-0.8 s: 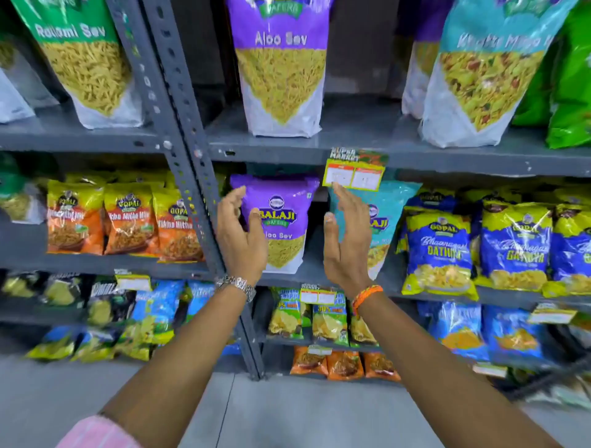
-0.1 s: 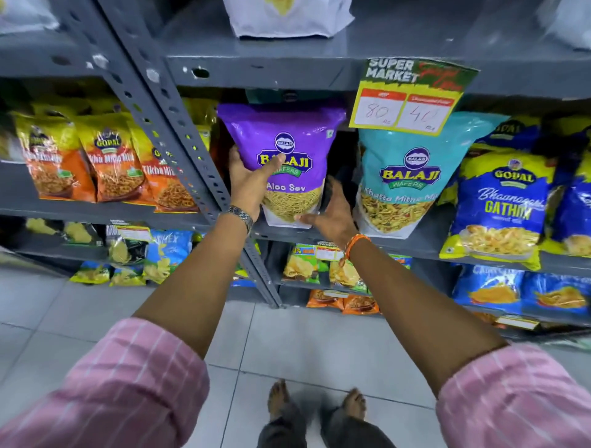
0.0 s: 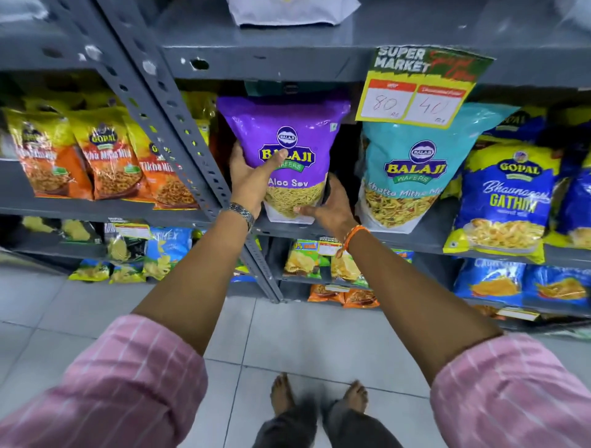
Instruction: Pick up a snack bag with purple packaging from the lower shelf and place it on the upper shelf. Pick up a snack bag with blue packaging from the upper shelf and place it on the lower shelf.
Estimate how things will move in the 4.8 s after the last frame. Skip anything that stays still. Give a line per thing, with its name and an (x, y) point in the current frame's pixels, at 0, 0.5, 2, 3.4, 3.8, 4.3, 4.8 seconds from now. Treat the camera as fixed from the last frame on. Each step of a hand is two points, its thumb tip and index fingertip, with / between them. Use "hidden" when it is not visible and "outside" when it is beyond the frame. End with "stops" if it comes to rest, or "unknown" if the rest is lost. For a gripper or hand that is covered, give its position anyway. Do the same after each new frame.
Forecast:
purple Balaji Aloo Sev snack bag: (286, 160) (286, 198) outside outside stops
teal-blue Balaji Khatta Mitha snack bag: (576, 13) (576, 13) (576, 13) outside hidden (412, 62) (281, 232)
left hand: (282, 160)/(258, 146) (279, 197)/(252, 183) outside outside outside (396, 255)/(330, 147) (285, 305)/(255, 249)
right hand: (293, 212)/(317, 180) (294, 252)/(306, 216) outside outside unknown

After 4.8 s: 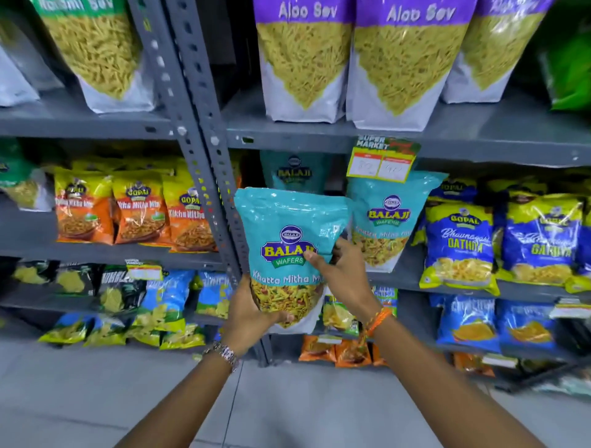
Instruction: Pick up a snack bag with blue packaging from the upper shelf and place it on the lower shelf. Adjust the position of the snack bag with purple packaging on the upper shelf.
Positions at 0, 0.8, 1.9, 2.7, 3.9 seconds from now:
purple Balaji Aloo Sev snack bag: (404, 42) (404, 42) (404, 42) (416, 3) outside
teal-blue Balaji Khatta Mitha snack bag: (289, 260) (297, 211) (292, 207) stops
left hand: (295, 316)/(267, 274) (299, 255)/(281, 228) (315, 240)/(277, 204) (407, 105)/(354, 63) (538, 101)/(479, 49)
right hand: (307, 253)/(309, 241) (308, 209)/(315, 207) (385, 211)/(400, 192) (420, 18)/outside (577, 2)/outside

